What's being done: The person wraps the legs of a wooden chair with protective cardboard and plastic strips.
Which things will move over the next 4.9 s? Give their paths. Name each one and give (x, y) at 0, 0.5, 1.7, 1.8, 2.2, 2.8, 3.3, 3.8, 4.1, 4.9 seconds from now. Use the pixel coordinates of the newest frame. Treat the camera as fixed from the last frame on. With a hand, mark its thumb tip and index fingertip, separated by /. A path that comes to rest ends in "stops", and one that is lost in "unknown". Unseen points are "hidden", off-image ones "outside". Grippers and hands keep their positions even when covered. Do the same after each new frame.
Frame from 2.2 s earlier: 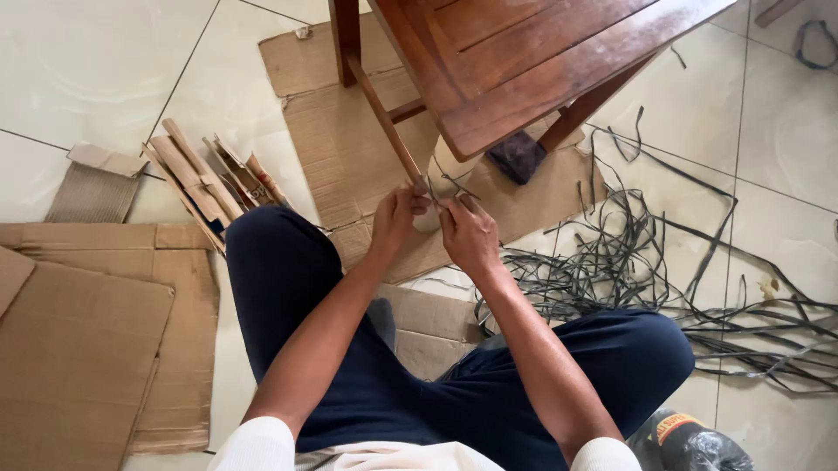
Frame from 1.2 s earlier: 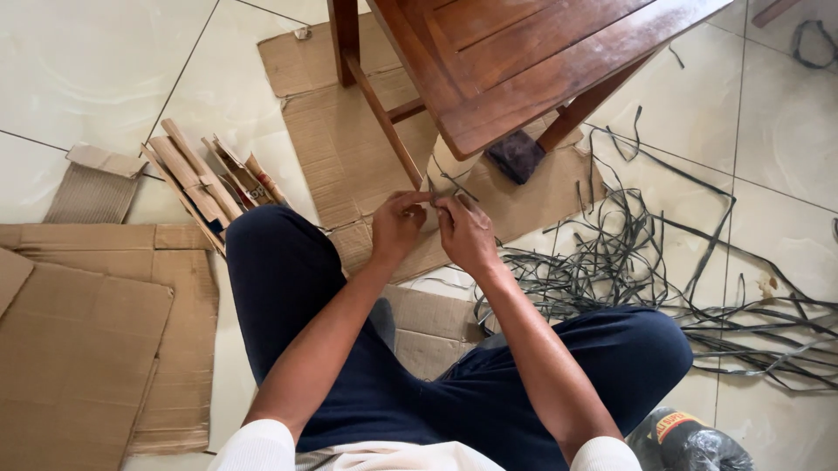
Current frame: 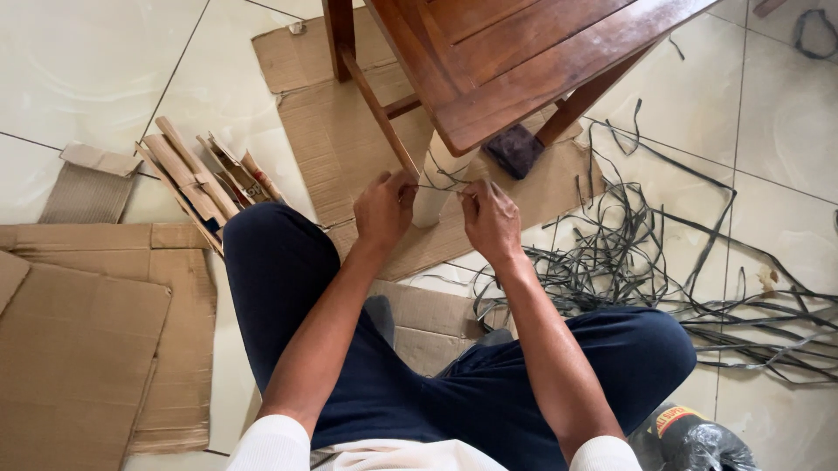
left hand: (412, 189)/(413, 183) (411, 194)/(421, 187) (414, 183)/(427, 189) (424, 188)/(429, 193) (424, 191)/(424, 192) stops
right hand: (463, 194)/(470, 192) (463, 196)/(461, 188) (439, 199)/(438, 190) stops

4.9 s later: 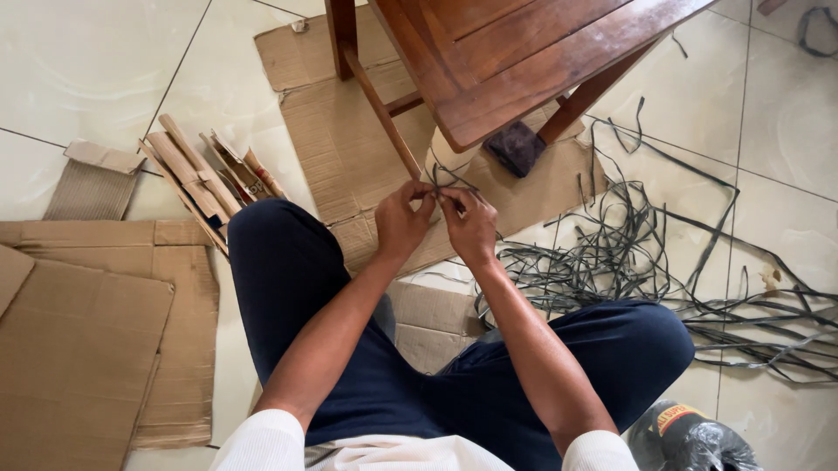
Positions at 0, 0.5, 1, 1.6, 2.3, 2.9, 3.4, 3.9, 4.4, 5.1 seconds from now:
dark plastic strip: hidden hidden hidden hidden hidden hidden hidden (528, 239) (539, 247) (437, 237)
left hand: (431, 192)/(429, 188) (426, 188)/(423, 184) (434, 187)/(428, 181) (428, 187)/(425, 183) (459, 232)/(454, 229) (455, 266)/(450, 256) (452, 264)/(448, 254) (453, 264)/(448, 254) (457, 265)/(452, 254) (435, 227)/(435, 234)
right hand: (441, 197)/(444, 190) (456, 198)/(458, 189) (459, 197)/(463, 195) (466, 193)/(470, 192) (500, 215)/(503, 214) (487, 255)/(502, 246) (520, 243)/(530, 234) (525, 243)/(529, 235) (537, 248)/(540, 243) (440, 245)/(439, 253)

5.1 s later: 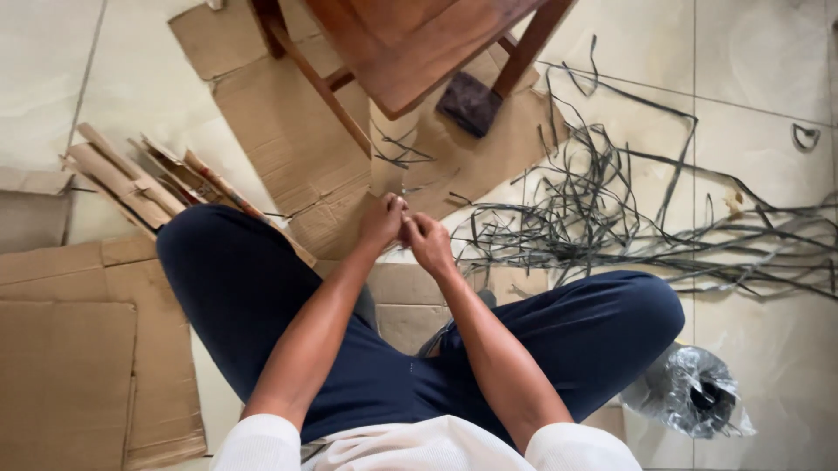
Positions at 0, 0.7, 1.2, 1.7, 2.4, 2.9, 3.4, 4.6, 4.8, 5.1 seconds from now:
dark plastic strip: (403, 209) (435, 200) (388, 172) (384, 172) (371, 183) (378, 194) (393, 205) (386, 196) stops
left hand: (400, 200)/(402, 207) (386, 219)/(384, 220) (351, 154)/(359, 125) (357, 164)/(360, 162) (369, 180)/(368, 182) (377, 186)/(379, 190) (386, 194)/(386, 203) (383, 207)/(375, 204) (386, 206)/(384, 200) (380, 205)/(379, 205)
right hand: (406, 218)/(407, 226) (440, 185)/(431, 183) (413, 168)/(418, 166) (406, 168)/(405, 162) (419, 174)/(416, 180) (404, 195)/(402, 198) (396, 201)/(398, 202) stops

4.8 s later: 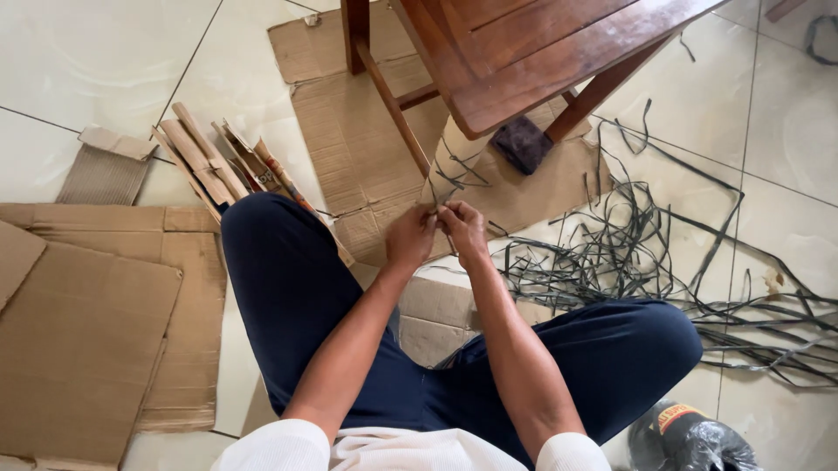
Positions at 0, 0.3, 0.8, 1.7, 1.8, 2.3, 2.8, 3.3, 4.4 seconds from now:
left hand: (435, 216)/(433, 210) (431, 213)/(428, 213) (431, 216)/(426, 218) (418, 196)/(431, 203) (416, 197)/(431, 203) (429, 208)/(437, 205) (423, 209)/(418, 208) (415, 196)/(410, 199) (412, 189)/(419, 183)

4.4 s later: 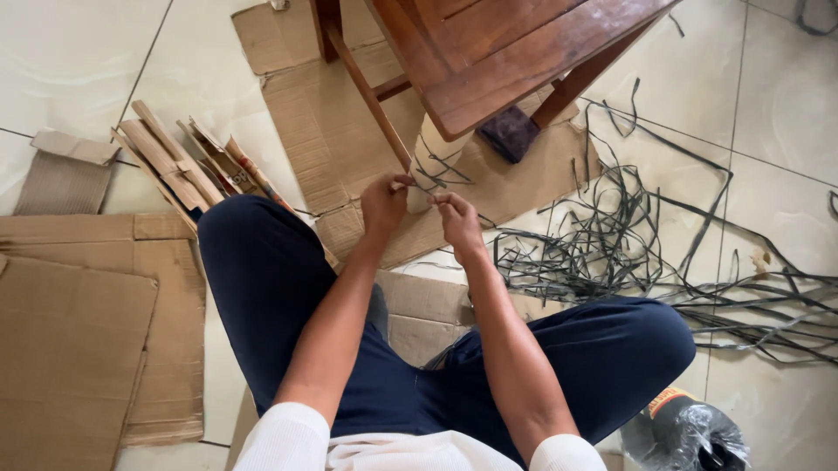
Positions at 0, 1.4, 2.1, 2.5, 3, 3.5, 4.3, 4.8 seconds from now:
left hand: (401, 186)/(408, 180) (419, 200)/(416, 200) (413, 189)/(412, 190) (414, 190)/(413, 194) (416, 195)/(416, 198) (411, 193)/(409, 193) (413, 190)/(413, 188) (412, 178)/(412, 179)
right hand: (439, 203)/(429, 201) (426, 202)/(425, 191) stops

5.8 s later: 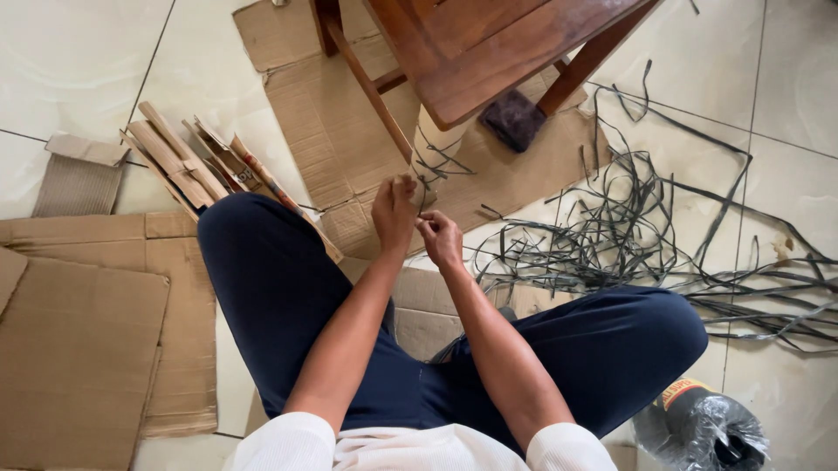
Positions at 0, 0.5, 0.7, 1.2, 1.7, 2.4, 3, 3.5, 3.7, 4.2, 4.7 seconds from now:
dark plastic strip: (423, 195) (437, 182) stops
left hand: (397, 179)/(409, 180) (435, 208)/(434, 208) (455, 220)/(452, 219) (480, 244)/(478, 239) (480, 250)/(474, 246) (477, 250)/(472, 246) (485, 236)/(480, 220) (478, 235)/(474, 222) (484, 238)/(479, 225) (486, 238)/(482, 226) (492, 241)/(490, 227)
right hand: (418, 220)/(422, 216) (431, 238)/(433, 234) (450, 238)/(451, 234) (489, 240)/(498, 238) (490, 244)/(493, 237) (511, 251)/(518, 237) (521, 199)/(511, 200) (520, 235)/(524, 233) (515, 253)/(516, 253) (522, 237)/(523, 246) (520, 217)/(517, 225)

